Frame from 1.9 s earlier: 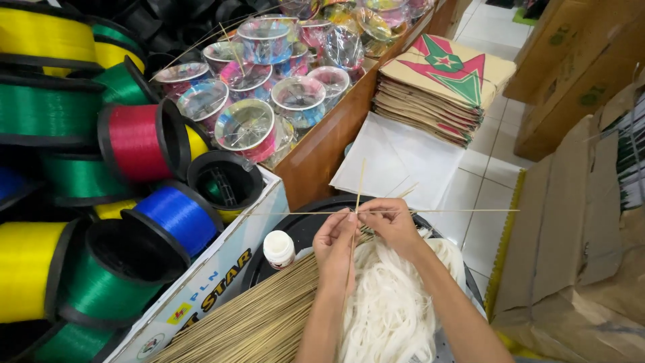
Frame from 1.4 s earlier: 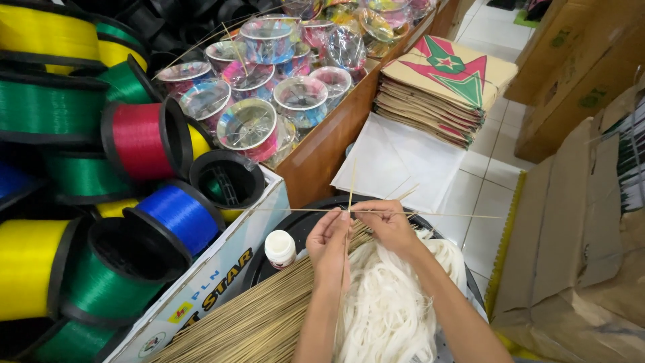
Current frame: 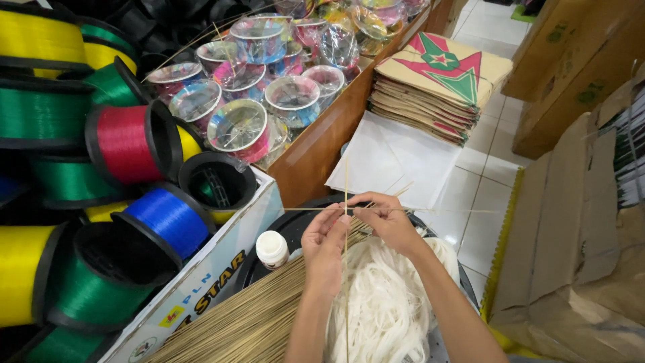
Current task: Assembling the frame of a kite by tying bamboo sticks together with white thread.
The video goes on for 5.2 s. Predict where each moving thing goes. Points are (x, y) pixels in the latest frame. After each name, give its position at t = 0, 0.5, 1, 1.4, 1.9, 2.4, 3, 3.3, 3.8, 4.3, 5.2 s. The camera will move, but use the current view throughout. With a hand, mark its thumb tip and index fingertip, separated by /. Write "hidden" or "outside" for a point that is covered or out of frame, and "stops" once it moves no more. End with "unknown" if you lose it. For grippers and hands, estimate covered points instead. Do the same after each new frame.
crossed bamboo stick kite frame: (346, 209) (346, 212) (348, 213) (347, 214) (339, 215) (332, 211) (338, 205) (350, 211) (340, 214) (348, 220) (369, 228)
left hand: (347, 218)/(339, 205) (346, 220)/(338, 211) (348, 219)/(338, 212) (347, 220)/(337, 212) (336, 215)/(327, 214) (328, 213)/(322, 211) (334, 206)/(328, 205) (346, 211)/(340, 209) (335, 216)/(329, 213) (344, 220)/(337, 217) (367, 225)/(358, 224)
right hand: (355, 211)/(348, 203) (357, 225)/(355, 226) (366, 235)/(363, 233) (378, 237)/(376, 235) (384, 234)/(382, 236) (393, 233)/(393, 235) (416, 177)/(414, 188) (375, 198)/(381, 198) (375, 218)/(363, 222) (387, 201)/(383, 209) (414, 176)/(408, 173)

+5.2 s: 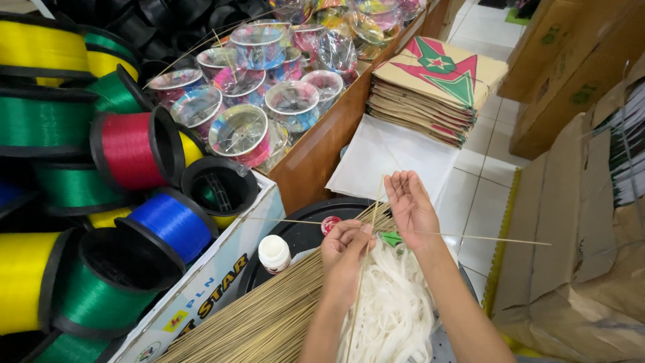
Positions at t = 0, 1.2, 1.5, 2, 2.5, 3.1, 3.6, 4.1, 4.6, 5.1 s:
crossed bamboo stick kite frame: (371, 230) (379, 233) (380, 234) (379, 235) (379, 235) (374, 231) (370, 227) (379, 227) (357, 219) (352, 217)
left hand: (368, 227)/(360, 225) (377, 231)/(368, 229) (378, 232)/(369, 230) (377, 232)/(368, 229) (377, 231)/(367, 229) (372, 229)/(365, 226) (367, 229)/(362, 222) (376, 231)/(371, 224) (353, 224)/(351, 216) (349, 223)/(345, 214)
right hand: (414, 177)/(408, 175) (393, 185)/(407, 192) (393, 188)/(405, 192) (392, 188)/(405, 195) (393, 188)/(403, 197) (390, 197)/(396, 194) (391, 209)/(385, 220) (414, 190)/(419, 200) (388, 200)/(397, 212) (360, 207)/(367, 218)

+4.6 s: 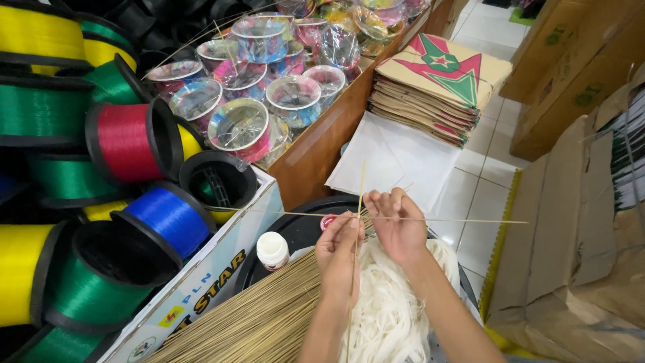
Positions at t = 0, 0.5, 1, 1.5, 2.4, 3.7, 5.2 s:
crossed bamboo stick kite frame: (359, 217) (354, 215) (351, 214) (356, 216) (342, 213) (356, 209) (367, 210)
left hand: (355, 222)/(352, 214) (350, 221)/(346, 212) (349, 222)/(344, 211) (354, 225)/(348, 213) (338, 220)/(333, 208) (362, 223)/(349, 209) (370, 228)/(363, 210)
right hand: (391, 199)/(399, 211) (362, 205)/(368, 216) (356, 215)/(353, 214) (361, 215)/(358, 217) (352, 212)/(350, 202) (361, 211)/(361, 203) (375, 210)/(383, 208)

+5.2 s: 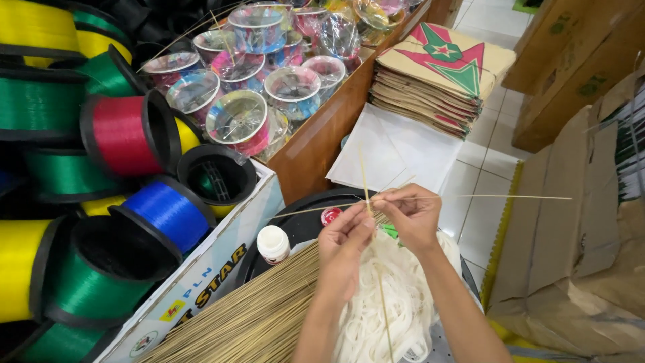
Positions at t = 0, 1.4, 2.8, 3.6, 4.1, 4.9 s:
crossed bamboo stick kite frame: (368, 204) (363, 204) (355, 204) (354, 201) (373, 193) (373, 178)
left hand: (370, 221)/(363, 203) (366, 221)/(363, 204) (356, 220)/(352, 203) (352, 217)/(349, 204) (371, 223)/(363, 208) (357, 201)/(354, 190)
right hand: (375, 203)/(384, 201) (372, 204)/(381, 204) (357, 209)/(370, 206) (357, 204)/(362, 191) (376, 188)/(384, 186) (374, 179)/(364, 180)

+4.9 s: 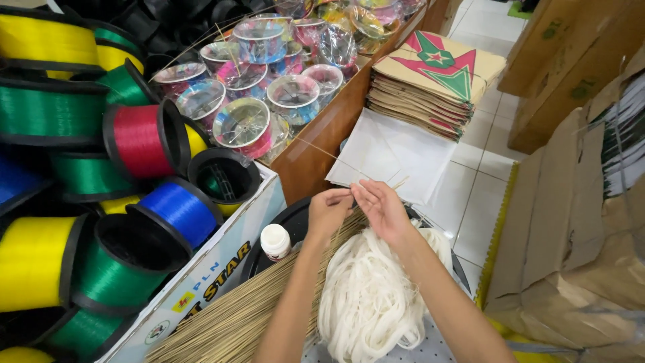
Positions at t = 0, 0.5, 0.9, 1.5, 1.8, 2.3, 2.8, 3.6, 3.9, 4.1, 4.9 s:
crossed bamboo stick kite frame: (369, 178) (385, 167) (377, 160) (318, 154) (315, 167) (318, 176) (324, 176) stops
left hand: (355, 200)/(352, 190) (371, 209)/(365, 200) (361, 217)/(357, 208) (319, 213)/(314, 202) (318, 220)/(298, 200) (323, 235)/(313, 215) (361, 237)/(359, 219) (369, 227)/(373, 221) (357, 223)/(363, 217) (349, 223)/(362, 215) (359, 226)/(368, 233)
right hand: (370, 180)/(361, 182) (379, 179)/(382, 172) (372, 174)/(375, 167) (317, 164)/(320, 158) (315, 180)/(319, 173) (329, 190)/(327, 185) (384, 199)/(378, 192) (386, 210)/(382, 200) (386, 228)/(386, 228) (376, 234)/(383, 245) (382, 197)/(377, 197)

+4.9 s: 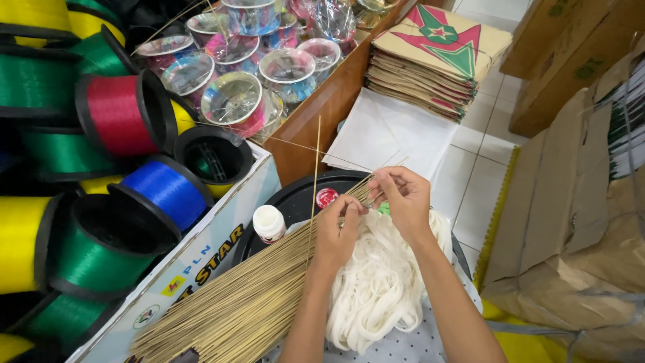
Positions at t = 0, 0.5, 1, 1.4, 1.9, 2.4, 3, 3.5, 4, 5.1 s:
single strand of white thread: (367, 196) (367, 189) (360, 184) (368, 186) (363, 186) (346, 200) (329, 179) (307, 186) (322, 185) hidden
left hand: (355, 204)/(365, 212) (354, 200)/(359, 195) (359, 204)/(351, 194) (369, 206)/(361, 182) (353, 200)/(336, 174) (332, 195)/(330, 181) (270, 194)/(267, 187) (228, 201)/(221, 204) (214, 213)/(222, 218) (360, 213)/(359, 195)
right hand: (379, 174)/(374, 174) (379, 173)/(374, 176) (376, 177)/(371, 179) (378, 180)/(371, 183) (379, 176)/(377, 181) (354, 201)/(360, 188) (382, 178)/(382, 179) (401, 168)/(399, 173) (420, 166)/(417, 166) (381, 215)/(388, 224)

